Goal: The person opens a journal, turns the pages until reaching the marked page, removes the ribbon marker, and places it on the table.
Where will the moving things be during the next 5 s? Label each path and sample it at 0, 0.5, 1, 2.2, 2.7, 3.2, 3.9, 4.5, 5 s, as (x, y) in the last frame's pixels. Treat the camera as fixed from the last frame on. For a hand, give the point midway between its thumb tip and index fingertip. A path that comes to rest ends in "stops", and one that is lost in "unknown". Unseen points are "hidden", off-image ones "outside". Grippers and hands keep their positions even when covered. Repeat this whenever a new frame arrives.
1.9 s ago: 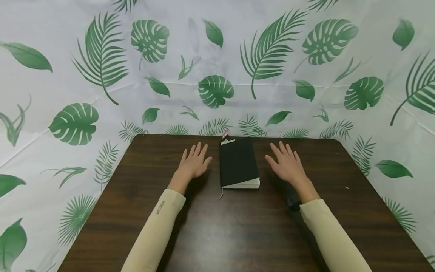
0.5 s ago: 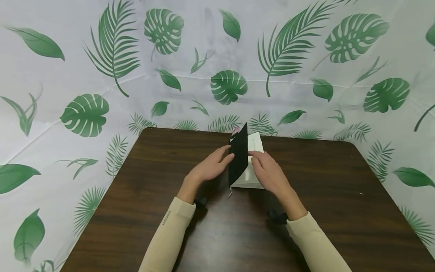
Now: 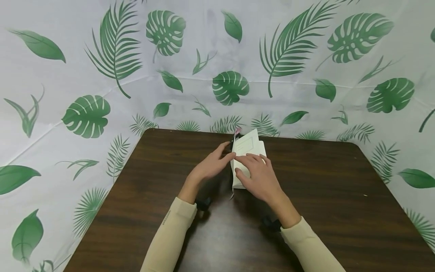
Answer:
black journal with white pages: (246, 160) (237, 161) stops
left hand: (234, 147) (218, 146) (214, 157) (214, 164) (213, 164) (213, 165) (213, 164) (214, 165) (217, 157)
right hand: (239, 162) (260, 145) (233, 160) (238, 179) (246, 180) (249, 180) (253, 166) (237, 165) (226, 179)

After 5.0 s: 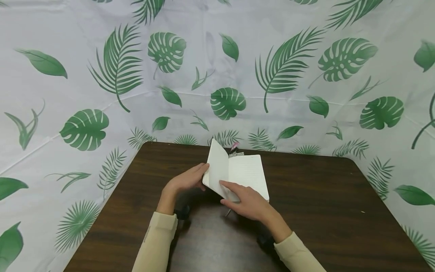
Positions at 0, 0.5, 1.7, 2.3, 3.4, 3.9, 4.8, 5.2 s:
right hand: (222, 191) (228, 193) (248, 195) (254, 185) (225, 191) (228, 191) (245, 193) (245, 194)

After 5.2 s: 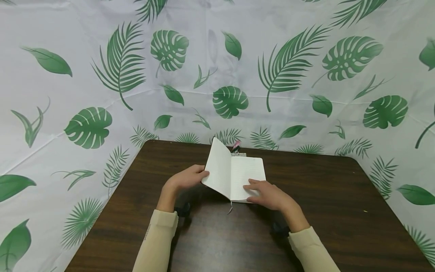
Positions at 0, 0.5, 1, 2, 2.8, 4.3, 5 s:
right hand: (247, 193) (247, 196) (248, 195) (253, 194) (249, 174) (238, 194) (247, 193)

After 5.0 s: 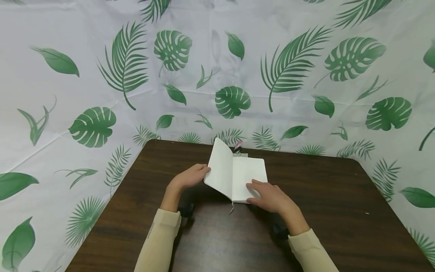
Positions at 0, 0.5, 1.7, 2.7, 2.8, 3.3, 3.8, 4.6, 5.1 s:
cream bookmark with pink tassel: (241, 155) (241, 155) (241, 155) (237, 173) (237, 173) (237, 172) (262, 162) (275, 171) (273, 172)
right hand: (249, 193) (256, 187) (226, 190) (250, 176) (250, 175) (252, 176) (275, 167) (288, 177) (286, 174)

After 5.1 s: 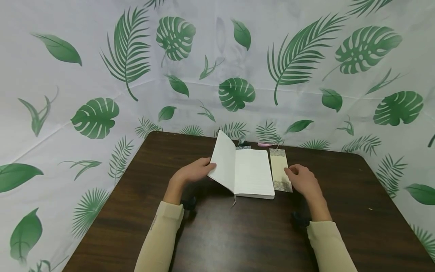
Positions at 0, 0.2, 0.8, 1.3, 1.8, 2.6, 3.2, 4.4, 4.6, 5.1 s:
right hand: (289, 169) (278, 168) (242, 184) (246, 187) (251, 188) (267, 164) (236, 177) (239, 186) (244, 188) (252, 189)

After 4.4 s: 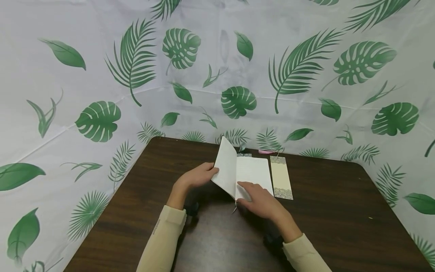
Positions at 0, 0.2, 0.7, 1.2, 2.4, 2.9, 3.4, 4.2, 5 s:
right hand: (240, 191) (245, 193) (253, 195) (254, 196) (255, 180) (238, 192) (236, 194) (249, 195) (255, 195)

